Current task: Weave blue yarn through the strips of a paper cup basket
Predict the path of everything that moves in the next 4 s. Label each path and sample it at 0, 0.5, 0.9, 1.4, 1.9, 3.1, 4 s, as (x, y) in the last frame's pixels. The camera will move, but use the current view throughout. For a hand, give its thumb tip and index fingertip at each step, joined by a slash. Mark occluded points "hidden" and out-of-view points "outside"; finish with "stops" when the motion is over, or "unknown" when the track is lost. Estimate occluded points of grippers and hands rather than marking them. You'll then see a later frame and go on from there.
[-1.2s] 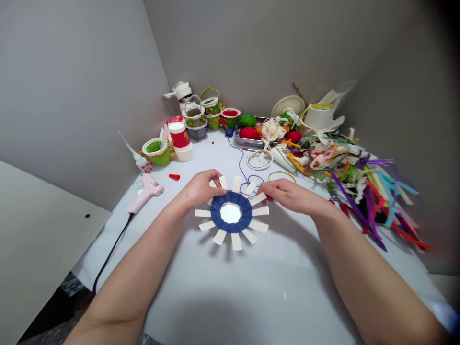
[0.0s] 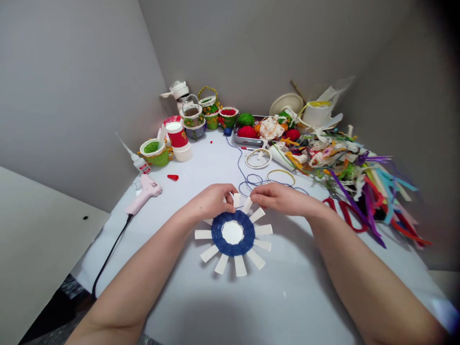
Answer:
paper cup basket with white strips and blue weaving: (233, 233) (231, 227) (229, 214) (226, 216) (238, 247) (241, 240) (236, 216)
left hand: (235, 210)/(239, 199) (232, 204)/(234, 195) (225, 194)/(225, 188) (222, 198)/(222, 189) (237, 219)/(247, 206) (238, 216)/(242, 205) (227, 196)/(228, 189)
right hand: (250, 200)/(257, 209) (254, 197)/(263, 205) (255, 191)/(267, 204) (246, 201)/(255, 209) (248, 215)/(255, 222) (248, 216)/(262, 221) (255, 193)/(262, 204)

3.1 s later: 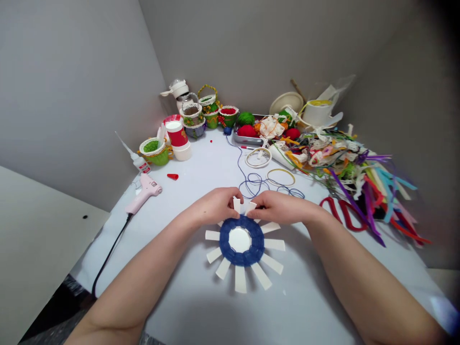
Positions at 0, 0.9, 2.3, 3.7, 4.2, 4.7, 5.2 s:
paper cup basket with white strips and blue weaving: (241, 240) (236, 216) (230, 227) (230, 234) (228, 227) (231, 214) (235, 234)
left hand: (238, 216)/(242, 205) (228, 195)/(228, 189) (229, 202)/(231, 194) (235, 211)/(240, 200) (228, 205)/(231, 195) (227, 195)/(225, 186) (236, 216)/(242, 198)
right hand: (249, 216)/(262, 221) (255, 192)/(262, 204) (257, 200)/(269, 209) (253, 212)/(263, 220) (258, 201)/(264, 209) (252, 202)/(264, 211) (251, 215)/(261, 221)

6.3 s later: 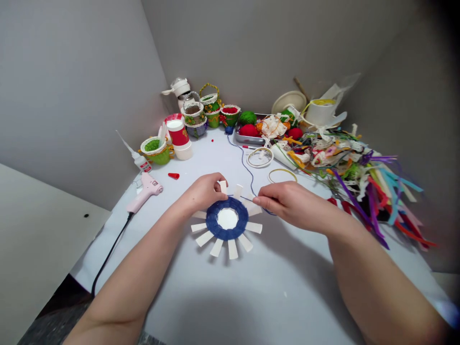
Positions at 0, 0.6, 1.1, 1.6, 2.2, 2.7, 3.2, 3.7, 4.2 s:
paper cup basket with white strips and blue weaving: (227, 218) (230, 214) (233, 237) (231, 226) (228, 216) (229, 211) (232, 236) (231, 228) (231, 225)
left hand: (226, 197)/(227, 188) (225, 197)/(225, 187) (237, 215)/(246, 200) (231, 202)/(236, 190) (225, 195)/(226, 188) (223, 192)/(223, 185) (236, 215)/(246, 201) (233, 206)/(240, 194) (231, 203)/(234, 192)
right hand: (255, 200)/(272, 211) (249, 200)/(260, 210) (247, 212)/(254, 223) (255, 199)/(260, 211) (257, 196)/(267, 207) (249, 199)/(264, 209) (249, 213)/(257, 224) (252, 201)/(254, 217) (263, 198)/(265, 208)

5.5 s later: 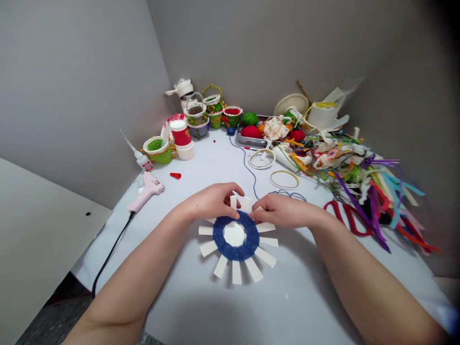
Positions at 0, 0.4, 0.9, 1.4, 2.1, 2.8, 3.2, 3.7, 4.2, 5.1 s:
paper cup basket with white strips and blue weaving: (235, 235) (233, 230) (229, 224) (228, 217) (232, 228) (228, 226) (228, 219) (229, 218) (235, 239) (230, 228)
left hand: (238, 215)/(244, 198) (237, 209)/(244, 197) (230, 201)/(233, 192) (226, 195)/(227, 190) (231, 210)/(234, 191) (231, 203)/(236, 192) (227, 198)/(228, 189) (225, 199)/(226, 189) (242, 216)/(248, 202) (231, 205)/(234, 197)
right hand: (253, 215)/(264, 225) (252, 215)/(258, 224) (264, 196)/(266, 208) (260, 199)/(265, 212) (250, 212)/(267, 224) (261, 196)/(267, 206) (258, 199)/(267, 209) (250, 204)/(260, 215) (252, 214)/(257, 227) (256, 199)/(260, 205)

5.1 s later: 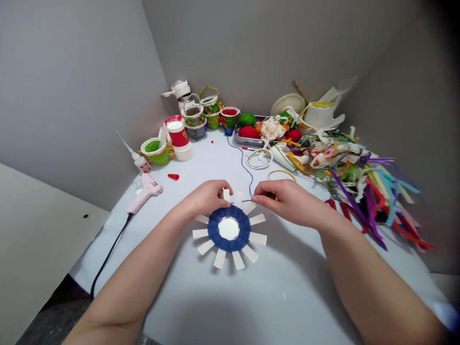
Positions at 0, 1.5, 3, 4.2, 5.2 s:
paper cup basket with white strips and blue weaving: (229, 228) (231, 219) (227, 215) (231, 227) (229, 216)
left hand: (229, 205)/(232, 197) (226, 197)/(223, 194) (224, 195)/(222, 191) (232, 204)/(236, 197) (226, 196)/(226, 192)
right hand: (254, 198)/(258, 204) (246, 208)/(251, 215) (249, 198)/(263, 214) (252, 202)/(253, 213) (247, 206)/(261, 217)

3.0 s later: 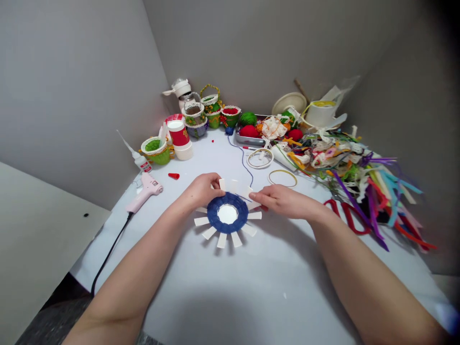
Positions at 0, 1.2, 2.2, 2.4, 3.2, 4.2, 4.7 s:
paper cup basket with white strips and blue weaving: (227, 214) (231, 226) (230, 215) (231, 217) (229, 226) (228, 210) (234, 233)
left hand: (225, 193)/(223, 190) (233, 203)/(236, 195) (226, 195)/(226, 190) (225, 197)/(226, 191) (232, 203)/(235, 194) (223, 190)/(221, 185) (239, 214)/(245, 199)
right hand: (249, 197)/(264, 213) (252, 201)/(254, 212) (248, 205)/(262, 215) (248, 205)/(261, 216) (259, 198)/(267, 209) (247, 198)/(259, 210) (249, 212)/(259, 223)

